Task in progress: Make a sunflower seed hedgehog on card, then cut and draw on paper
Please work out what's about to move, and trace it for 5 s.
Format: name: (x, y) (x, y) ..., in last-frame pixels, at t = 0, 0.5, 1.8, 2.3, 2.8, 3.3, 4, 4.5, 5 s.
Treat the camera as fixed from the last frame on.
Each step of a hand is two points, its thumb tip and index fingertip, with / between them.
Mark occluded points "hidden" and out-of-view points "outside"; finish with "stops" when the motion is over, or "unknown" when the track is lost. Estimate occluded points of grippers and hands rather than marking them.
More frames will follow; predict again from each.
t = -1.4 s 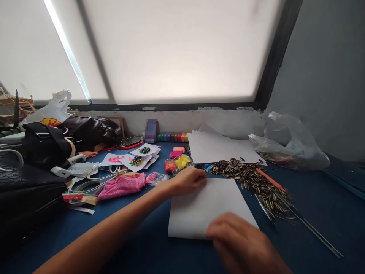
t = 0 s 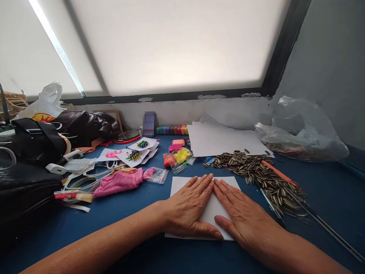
folded white paper sheet: (206, 207) (206, 207) (206, 207) (206, 207) (206, 207) (206, 207) (212, 211) (213, 174) (228, 185)
left hand: (223, 241)/(217, 183) (220, 220)/(211, 181) (213, 240)/(216, 194) (213, 240)/(216, 192) (208, 246)/(211, 192) (202, 183)/(197, 176) (205, 184)/(199, 181) (207, 151)/(203, 150) (212, 148)/(206, 156)
right hand: (212, 216)/(211, 187) (213, 215)/(212, 188) (211, 220)/(211, 189) (201, 199)/(195, 180) (219, 212)/(215, 187) (220, 214)/(215, 189) (240, 193)/(231, 188) (260, 166)/(254, 161) (257, 175)/(249, 189)

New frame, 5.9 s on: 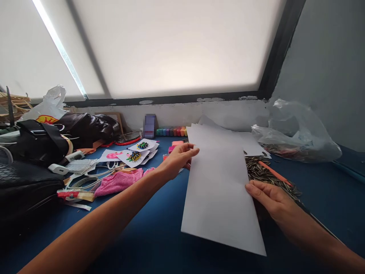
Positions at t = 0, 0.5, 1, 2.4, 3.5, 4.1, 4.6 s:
folded white paper sheet: (220, 186) (201, 219) (201, 222) (203, 204) (217, 218) (207, 191) (215, 166)
left hand: (201, 149)/(198, 150) (222, 165)/(209, 170) (223, 171)/(216, 174) (206, 150)/(199, 153) (202, 154)/(185, 160) (210, 160)/(206, 164) (200, 150)/(200, 144)
right hand: (239, 185)/(251, 205) (220, 201)/(227, 216) unknown

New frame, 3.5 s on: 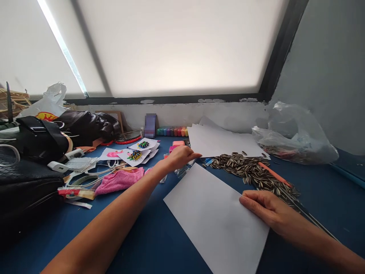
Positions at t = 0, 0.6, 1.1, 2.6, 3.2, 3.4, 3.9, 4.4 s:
folded white paper sheet: (220, 217) (210, 190) (217, 166) (212, 186) (217, 215) stops
left hand: (203, 154)/(187, 160) (213, 160)/(208, 164) (202, 150)/(202, 145) (187, 160)/(188, 160) (179, 170)/(186, 161) (183, 163)/(189, 157) (255, 204)/(242, 200) (248, 204)/(236, 202)
right hand: (233, 202)/(247, 218) (246, 182)/(252, 196) (243, 190)/(240, 192) (247, 201)/(243, 192) (241, 195)/(240, 201) (239, 196)/(239, 205) (236, 196)/(237, 201) (230, 198)/(231, 207)

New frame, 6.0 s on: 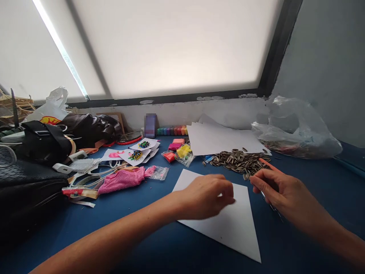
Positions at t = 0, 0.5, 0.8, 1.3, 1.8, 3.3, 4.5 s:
folded white paper sheet: (217, 209) (218, 218) (218, 205) (208, 178) (202, 196) hidden (195, 182)
long thin metal knife: (326, 223) (326, 223) (326, 223) (326, 223) (326, 223) (289, 179) (258, 183)
left hand: (235, 201)/(228, 204) (214, 194)/(206, 184) (212, 178)/(211, 177) (191, 150)/(205, 152) (202, 163)/(207, 151) (207, 152)/(215, 158) (211, 185)/(208, 168)
right hand: (251, 177)/(255, 189) (262, 189)/(268, 201) (258, 187)/(264, 196) (255, 183)/(256, 188) (253, 185)/(243, 180) (283, 178)/(278, 181) (252, 182)/(254, 191)

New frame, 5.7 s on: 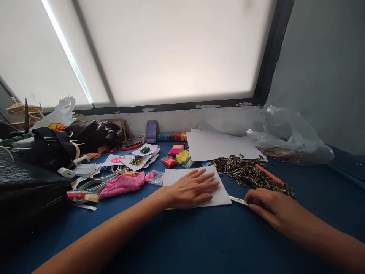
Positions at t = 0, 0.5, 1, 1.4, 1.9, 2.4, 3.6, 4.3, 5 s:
long thin metal knife: (245, 202) (247, 204) (245, 203) (244, 202) (243, 203) (243, 204) (238, 206) (234, 207) (232, 208)
left hand: (212, 197)/(219, 184) (214, 199)/(220, 186) (217, 201)/(227, 193) (217, 203)/(228, 197) stops
right hand: (248, 203)/(246, 209) (251, 203)/(247, 210) (250, 202)/(244, 206) (250, 203)/(242, 203) (253, 208)/(239, 200) (252, 208)/(238, 201) (245, 208)/(232, 203) (240, 209)/(227, 204) (240, 209)/(228, 208)

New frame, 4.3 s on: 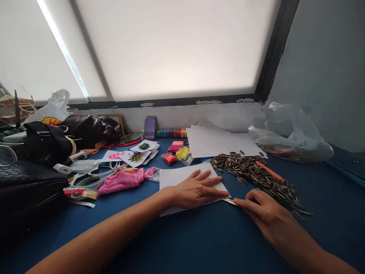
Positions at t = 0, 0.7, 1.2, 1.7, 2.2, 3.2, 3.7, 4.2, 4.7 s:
left hand: (218, 199)/(229, 196) (218, 200)/(229, 196) (212, 192)/(219, 193) (213, 189)/(223, 187) (209, 200)/(220, 194) (208, 199)/(220, 194) (208, 199)/(219, 192) (213, 190)/(222, 184) (212, 198)/(222, 192)

